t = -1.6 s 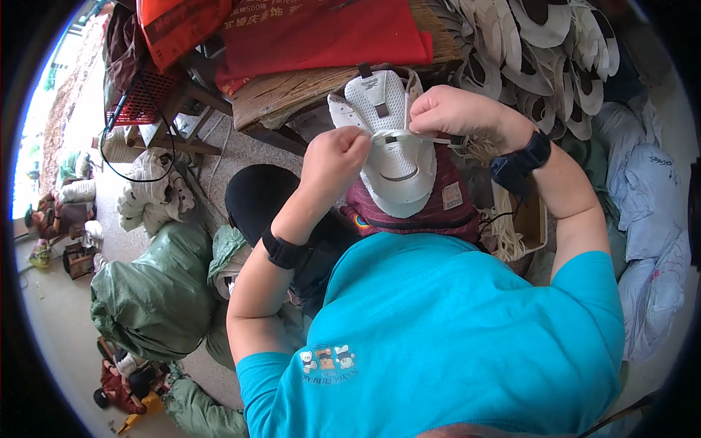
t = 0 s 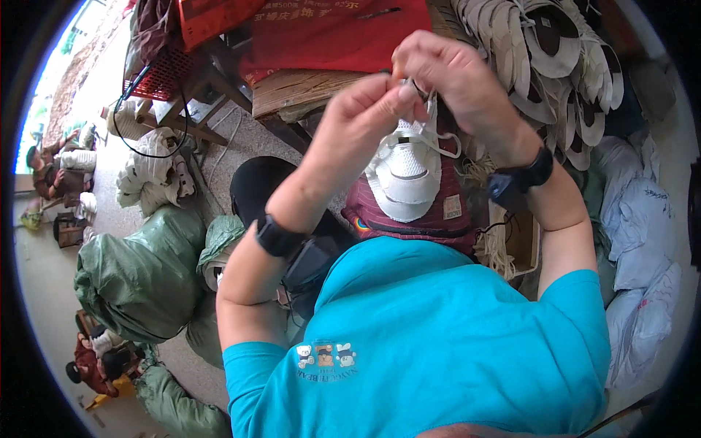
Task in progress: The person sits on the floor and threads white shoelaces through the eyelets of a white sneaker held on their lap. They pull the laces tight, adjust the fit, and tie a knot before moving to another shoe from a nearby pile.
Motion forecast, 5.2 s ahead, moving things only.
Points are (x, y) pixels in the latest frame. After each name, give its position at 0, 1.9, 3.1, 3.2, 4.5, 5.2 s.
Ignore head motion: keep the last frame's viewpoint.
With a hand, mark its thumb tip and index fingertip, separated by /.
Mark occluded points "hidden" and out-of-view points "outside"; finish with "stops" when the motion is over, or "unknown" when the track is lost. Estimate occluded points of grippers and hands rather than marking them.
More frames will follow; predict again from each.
white shoelace: (418, 129) (404, 124) (381, 133) (382, 132) (399, 134) (397, 136)
left hand: (405, 89)/(420, 100) (235, 73)/(242, 72) (156, 138)/(166, 127) (146, 141)/(155, 128) (357, 128)/(370, 137) (372, 134)/(360, 140)

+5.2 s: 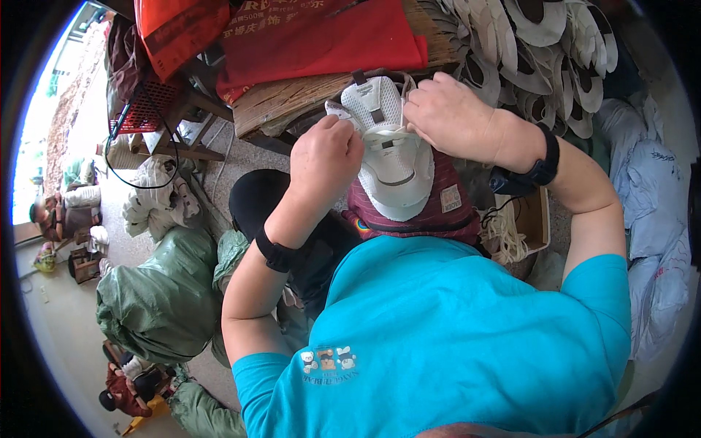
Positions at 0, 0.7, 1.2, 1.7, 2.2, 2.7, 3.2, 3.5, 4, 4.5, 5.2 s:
white shoelace: (383, 135) (388, 131) (387, 133) (382, 137) (387, 132) (387, 133) (369, 139) (378, 135) (383, 128) (392, 127) (385, 131)
left hand: (356, 137)/(345, 144) (344, 136)/(346, 116) (368, 119)/(365, 121) (343, 104)/(357, 104) (367, 121)/(377, 118) (365, 125)/(356, 120) (306, 129)/(320, 121) (346, 132)/(348, 126) (368, 130)/(366, 123) (358, 125)/(356, 121) (365, 122)/(361, 120)
right hand: (421, 127)/(419, 116) (425, 118)/(415, 104) (403, 116)/(408, 107) (388, 104)/(389, 99) (393, 106)/(393, 101) (381, 107)/(376, 98) (371, 112)/(370, 110) (317, 86)/(315, 80) (275, 37)/(275, 29) (296, 21)/(299, 13) (405, 121)/(405, 116)

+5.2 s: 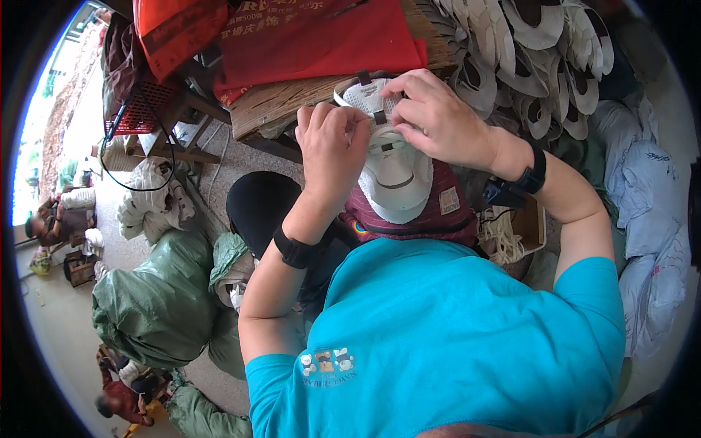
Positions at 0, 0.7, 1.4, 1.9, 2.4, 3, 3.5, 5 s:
left hand: (364, 125)/(360, 123) (369, 125)/(363, 121) (371, 115)/(365, 111) (370, 118)/(365, 118) (367, 127)/(362, 122) (374, 120)/(369, 118) (371, 122)/(366, 117) (353, 122)/(349, 104)
right hand: (404, 124)/(404, 119) (399, 104)/(400, 98) (399, 114)/(399, 105) (398, 118)/(398, 108) (399, 117)/(398, 108) (396, 120)/(396, 109) (399, 116)/(402, 109) (433, 121)/(435, 105)

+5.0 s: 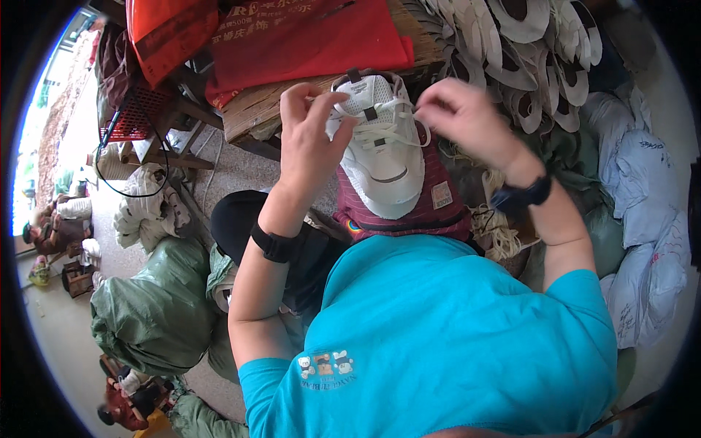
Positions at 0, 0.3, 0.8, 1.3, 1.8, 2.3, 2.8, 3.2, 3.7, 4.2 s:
white shoelace: (383, 126) (365, 131) (367, 125) (365, 124) (371, 128) (370, 123) stops
left hand: (344, 119)/(339, 101) (335, 118)/(332, 112) (227, 156)/(232, 144) (243, 142)/(240, 134) (351, 141)/(340, 136) (333, 113)/(327, 132) (329, 131)/(325, 131) (323, 121)/(314, 124) (299, 149)/(298, 144) (290, 140)/(289, 137)
right hand: (423, 115)/(425, 99) (391, 126)/(392, 116) (414, 121)/(408, 121) (389, 101)/(391, 94) (400, 127)/(403, 125) (384, 86)/(381, 88) (384, 110)/(386, 96) (387, 110)/(387, 97) (425, 103)/(421, 100) (425, 42)/(402, 40)

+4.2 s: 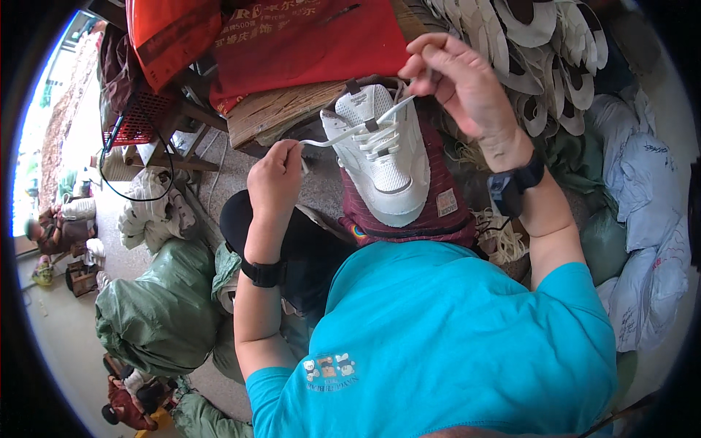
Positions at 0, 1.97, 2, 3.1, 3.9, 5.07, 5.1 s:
left hand: (295, 148)/(293, 145) (337, 142)/(341, 153) (337, 142)/(340, 153) (353, 116)/(353, 121) (373, 99)/(374, 95) (306, 115)/(321, 123) (308, 115)/(323, 124)
right hand: (432, 51)/(408, 49) (406, 116)/(400, 98) (406, 115)/(400, 98) (389, 95)/(393, 104) (354, 84)/(342, 98) (412, 102)/(409, 99) (412, 103)/(409, 100)

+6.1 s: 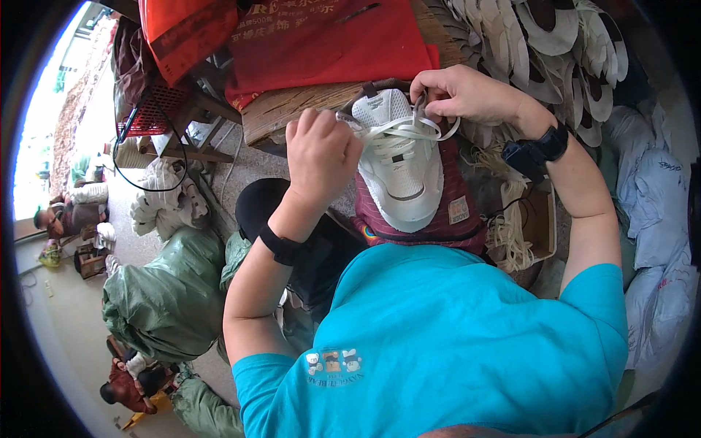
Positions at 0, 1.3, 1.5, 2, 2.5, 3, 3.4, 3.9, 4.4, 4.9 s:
white mesh sneaker upper: (398, 159) (398, 159) (397, 156) (400, 158) (329, 56) outside outside stops
white shoelace: (396, 132) (388, 130) (389, 128) (397, 131) (311, 70) hidden hidden hidden hidden hidden
white mesh sneaker upper: hidden hidden hidden hidden hidden (344, 294) (344, 294) (355, 287) (312, 324) (165, 320)
left hand: (352, 135)/(342, 139) (356, 121)/(346, 117) (363, 83)/(353, 85) (352, 110)/(354, 101) (205, 215)/(214, 202) (308, 294)/(296, 295) (298, 301)/(286, 294) (347, 296)/(345, 297) (296, 312)/(296, 315) (171, 295)/(177, 299)
right hand: (431, 111)/(418, 102) (390, 52)/(393, 67) (395, 59)/(396, 65) (413, 82)/(397, 93) outside (288, 7)/outside (334, 30)/(322, 17) (347, 64)/(334, 56) (311, 122)/(295, 122) (267, 262)/(252, 255)

